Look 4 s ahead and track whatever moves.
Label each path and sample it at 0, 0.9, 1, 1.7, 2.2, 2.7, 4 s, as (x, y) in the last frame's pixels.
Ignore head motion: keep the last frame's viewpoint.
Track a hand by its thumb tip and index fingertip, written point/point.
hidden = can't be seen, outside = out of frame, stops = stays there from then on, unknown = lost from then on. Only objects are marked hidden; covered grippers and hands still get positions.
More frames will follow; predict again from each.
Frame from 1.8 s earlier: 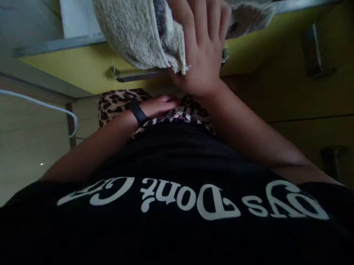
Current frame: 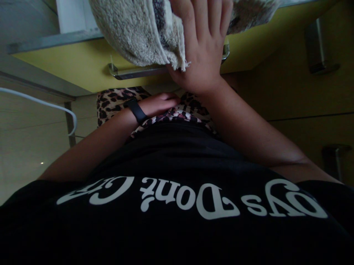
right hand: (167, 48)/outside (168, 51)/outside (168, 51)/outside (165, 52)/outside (164, 59)/outside (165, 54)/outside (166, 53)/outside

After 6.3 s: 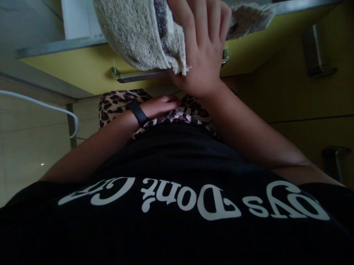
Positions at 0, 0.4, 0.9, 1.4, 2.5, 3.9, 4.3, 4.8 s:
right hand: (159, 61)/outside (166, 53)/outside (166, 55)/outside (164, 63)/outside (165, 59)/outside (162, 64)/outside (165, 61)/outside (165, 56)/outside

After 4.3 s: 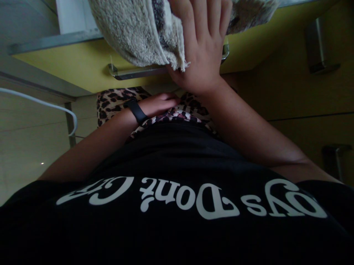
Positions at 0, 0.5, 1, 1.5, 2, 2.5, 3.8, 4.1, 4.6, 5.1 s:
right hand: (164, 57)/outside (164, 52)/outside (162, 61)/outside (163, 53)/outside (164, 56)/outside (159, 61)/outside (164, 60)/outside (162, 61)/outside (167, 50)/outside (164, 54)/outside

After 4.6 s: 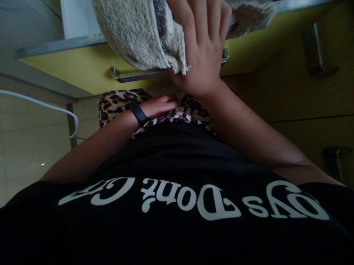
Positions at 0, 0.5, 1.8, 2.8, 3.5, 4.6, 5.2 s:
right hand: (168, 54)/outside (165, 57)/outside (164, 63)/outside (164, 57)/outside (160, 58)/outside (166, 60)/outside (165, 58)/outside

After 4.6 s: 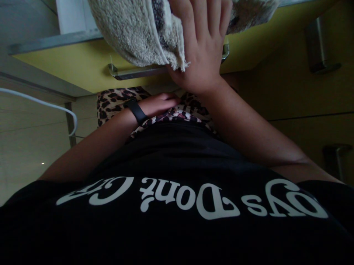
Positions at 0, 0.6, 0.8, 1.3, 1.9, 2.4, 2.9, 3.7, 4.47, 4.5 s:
right hand: (165, 57)/outside (164, 55)/outside (163, 57)/outside (167, 54)/outside (165, 57)/outside (167, 51)/outside (166, 48)/outside (177, 43)/outside (173, 48)/outside (172, 49)/outside

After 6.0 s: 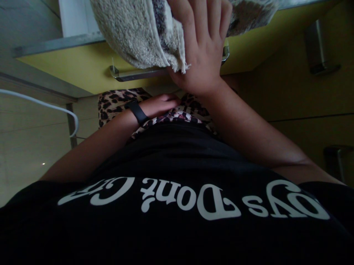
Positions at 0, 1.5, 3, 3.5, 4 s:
right hand: (169, 53)/outside (170, 47)/outside (176, 50)/outside (174, 50)/outside (170, 51)/outside

